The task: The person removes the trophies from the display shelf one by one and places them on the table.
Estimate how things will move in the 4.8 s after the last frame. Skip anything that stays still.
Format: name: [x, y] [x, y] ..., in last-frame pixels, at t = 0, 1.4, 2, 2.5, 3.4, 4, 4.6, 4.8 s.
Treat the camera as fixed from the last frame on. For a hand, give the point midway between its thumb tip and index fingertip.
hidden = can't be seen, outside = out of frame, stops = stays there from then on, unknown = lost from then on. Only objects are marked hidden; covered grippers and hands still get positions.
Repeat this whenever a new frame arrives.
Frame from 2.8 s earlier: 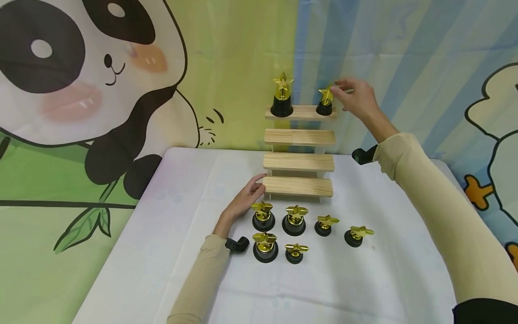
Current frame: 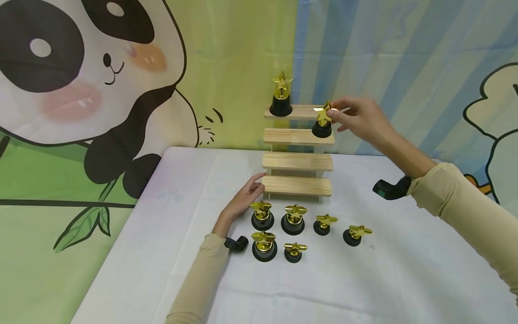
small gold star trophy: [323, 122] [336, 226] [339, 250] [333, 258] stops
right hand: [325, 111] [342, 219] [344, 247] [337, 256] [334, 258] [343, 254] [349, 192] [341, 167]

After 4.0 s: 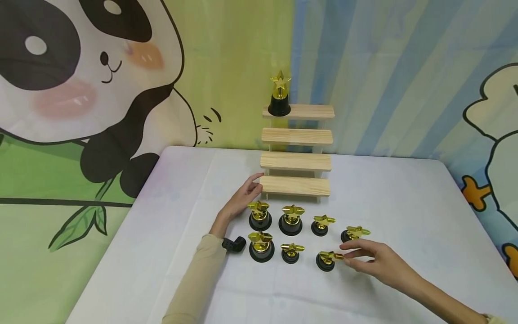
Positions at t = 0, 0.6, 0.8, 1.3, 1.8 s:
right hand: [340, 255] [347, 194] [338, 168] [318, 135] [307, 105]

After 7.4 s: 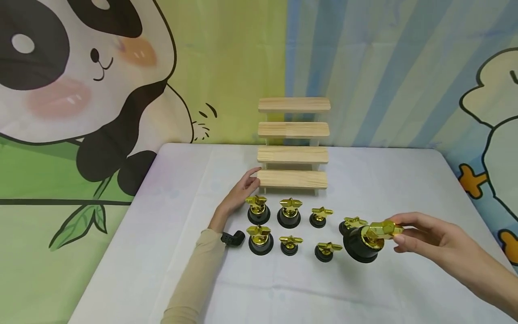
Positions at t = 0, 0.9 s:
large gold star trophy: [368, 241] [365, 253]
right hand: [387, 232] [380, 246]

